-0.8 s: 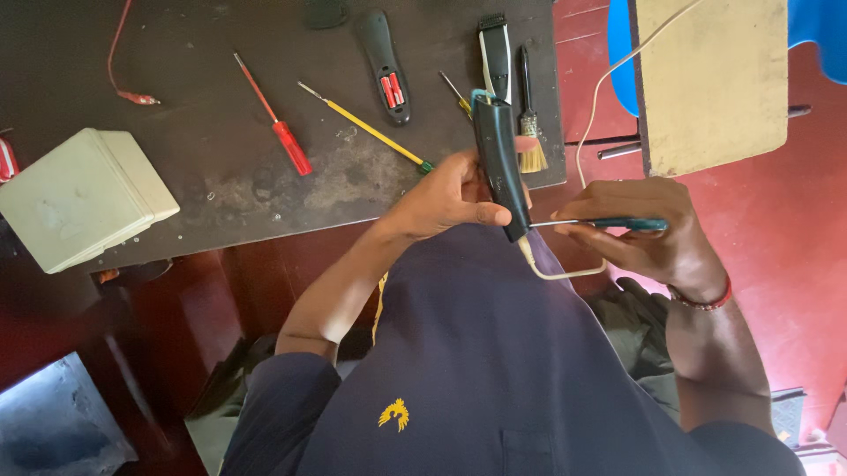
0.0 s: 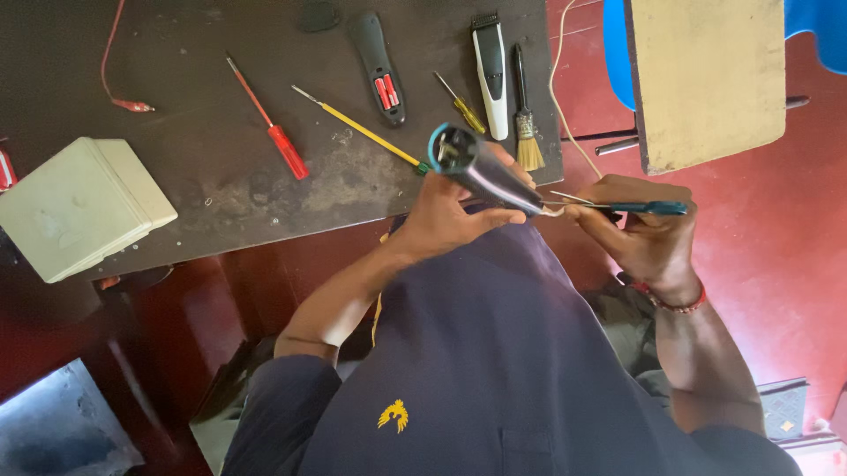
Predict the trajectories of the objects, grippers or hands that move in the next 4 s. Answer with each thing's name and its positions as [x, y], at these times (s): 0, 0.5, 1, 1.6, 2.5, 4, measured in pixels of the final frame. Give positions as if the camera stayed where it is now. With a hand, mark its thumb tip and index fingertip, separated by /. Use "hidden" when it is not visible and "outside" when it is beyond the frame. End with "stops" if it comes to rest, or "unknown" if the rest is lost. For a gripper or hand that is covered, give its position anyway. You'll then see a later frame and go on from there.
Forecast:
black corded hair trimmer: [483, 172] [494, 158] [490, 154] [507, 168] [496, 168] [475, 132]
teal-handled scissors: [625, 206] [634, 219] [624, 230] [596, 245] [602, 230] [633, 184]
left hand: [519, 219]/[511, 161] [522, 218]/[524, 146] [497, 208]/[526, 135] [501, 231]/[541, 159] [506, 236]/[515, 162] [515, 179]/[502, 125]
right hand: [574, 204]/[576, 198] [581, 213]/[586, 206] [576, 226]/[582, 215] [562, 252]/[552, 231] [559, 230]/[560, 213] [596, 183]/[598, 184]

